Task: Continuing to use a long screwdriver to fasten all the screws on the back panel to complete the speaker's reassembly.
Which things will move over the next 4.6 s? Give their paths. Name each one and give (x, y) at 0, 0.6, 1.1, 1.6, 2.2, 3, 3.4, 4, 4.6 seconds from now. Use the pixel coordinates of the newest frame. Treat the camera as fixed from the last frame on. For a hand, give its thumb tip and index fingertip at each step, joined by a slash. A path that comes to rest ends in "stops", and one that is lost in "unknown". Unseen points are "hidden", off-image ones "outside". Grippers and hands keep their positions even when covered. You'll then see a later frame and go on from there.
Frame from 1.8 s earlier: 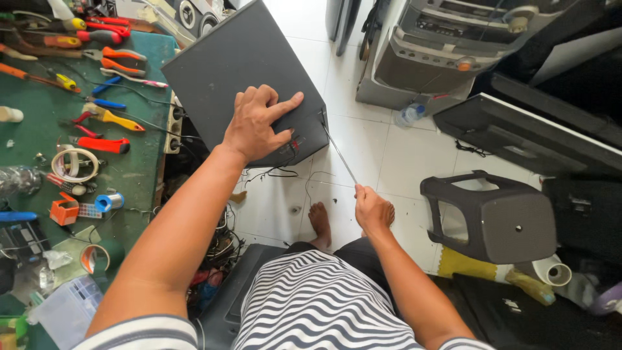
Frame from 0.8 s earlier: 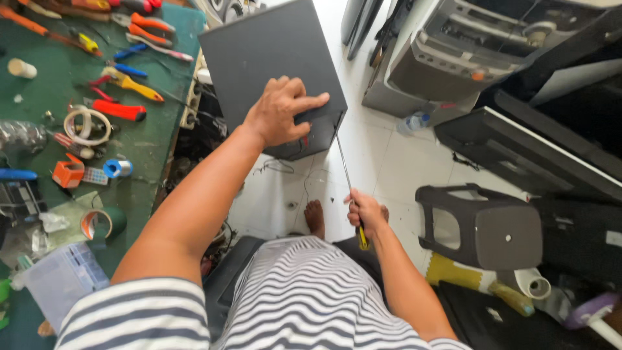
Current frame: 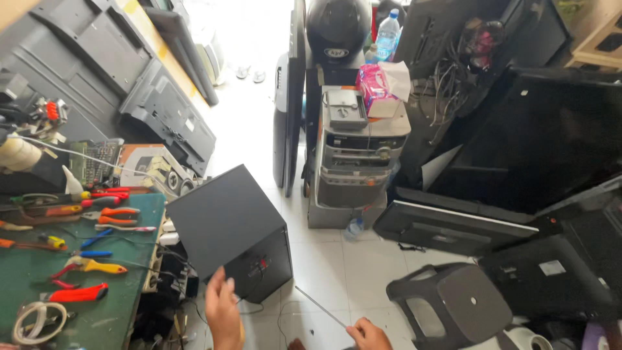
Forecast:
long screwdriver with black and yellow handle: (339, 323) (331, 332) (324, 340) outside outside outside outside (261, 348) (260, 345)
left hand: (231, 287)/(231, 278) outside outside outside outside outside (246, 324)/(245, 331) (245, 306)/(238, 299) (241, 305)/(235, 301)

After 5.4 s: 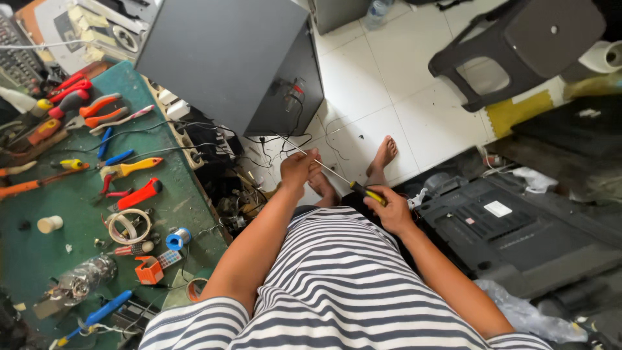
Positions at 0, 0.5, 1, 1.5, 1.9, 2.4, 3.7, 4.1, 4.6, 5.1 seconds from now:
left hand: (318, 156)/(314, 162) (250, 129)/(226, 90) (250, 127)/(231, 91) (250, 127)/(231, 92) (251, 131)/(230, 93) (253, 125)/(232, 92) (261, 121)/(233, 95) (272, 150)/(246, 146) (295, 148)/(294, 148) (295, 149)/(293, 148)
right hand: (365, 202)/(366, 193) (359, 197)/(365, 193) (354, 193)/(356, 197) (349, 200)/(356, 193) (351, 197)/(359, 190) (351, 192)/(350, 203) (341, 188)/(342, 189) (345, 189)/(346, 198) stops

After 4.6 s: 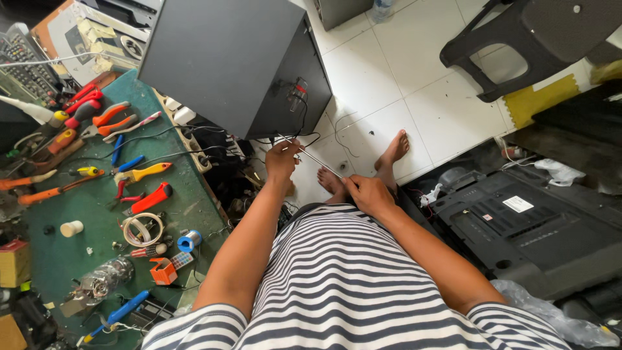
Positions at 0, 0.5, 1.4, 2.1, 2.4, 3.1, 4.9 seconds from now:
left hand: (299, 145)/(298, 146) (299, 147)/(297, 146) (262, 109)/(255, 109) (259, 120)/(242, 63) (259, 116)/(240, 61) (263, 122)/(245, 66) (272, 122)/(253, 91)
right hand: (346, 183)/(351, 195) (347, 184)/(352, 196) (344, 174)/(351, 178) (340, 171)/(346, 178) (334, 173)/(339, 183) (342, 162)/(348, 170) unknown

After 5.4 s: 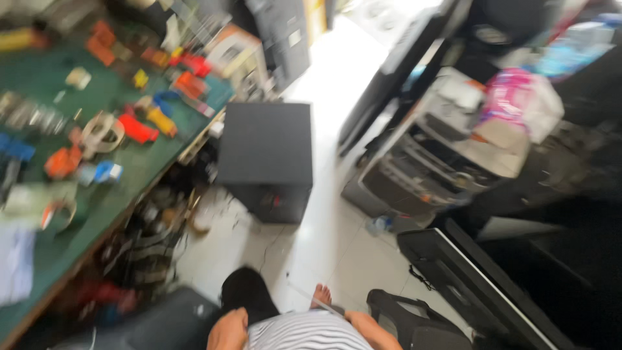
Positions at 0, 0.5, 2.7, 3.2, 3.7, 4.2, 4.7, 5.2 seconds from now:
long screwdriver with black and yellow handle: (328, 307) (348, 292) hidden (351, 266) (318, 230) (322, 216) (326, 215) (294, 261)
left hand: (240, 330)/(244, 332) (251, 299)/(252, 301) unknown
right hand: (346, 322)/(345, 333) (364, 316)/(366, 311) unknown

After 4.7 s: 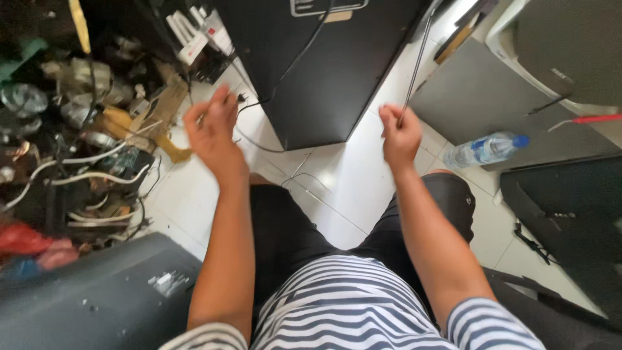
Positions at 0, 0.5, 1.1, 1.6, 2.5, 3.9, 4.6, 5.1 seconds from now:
long screwdriver with black and yellow handle: (407, 99) (331, 200) (328, 196) (315, 207) (302, 201) (297, 210) stops
left hand: (216, 111)/(208, 110) (268, 172)/(269, 171) (287, 161)/(291, 164) (298, 154)/(296, 159) (293, 149)/(288, 147) (302, 187)/(303, 186) (303, 187)/(299, 189) (301, 181)/(300, 185)
right hand: (383, 111)/(384, 114) (337, 208)/(334, 205) (340, 208)/(338, 210) (315, 211)/(311, 213) (307, 207)/(301, 210) (289, 232)/(292, 241) (306, 219)/(296, 239) (303, 219)/(298, 237)

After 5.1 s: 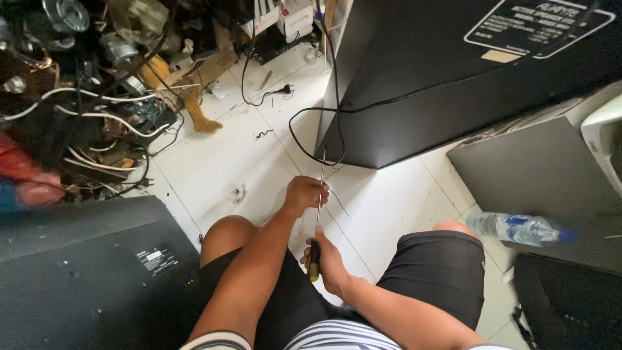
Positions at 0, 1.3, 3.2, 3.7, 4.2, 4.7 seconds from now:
long screwdriver with black and yellow handle: (319, 216) (320, 213) (321, 199) (316, 209) stops
left hand: (331, 192)/(329, 195) (334, 185)/(325, 195) (329, 173)/(328, 173) (325, 183)/(322, 174) stops

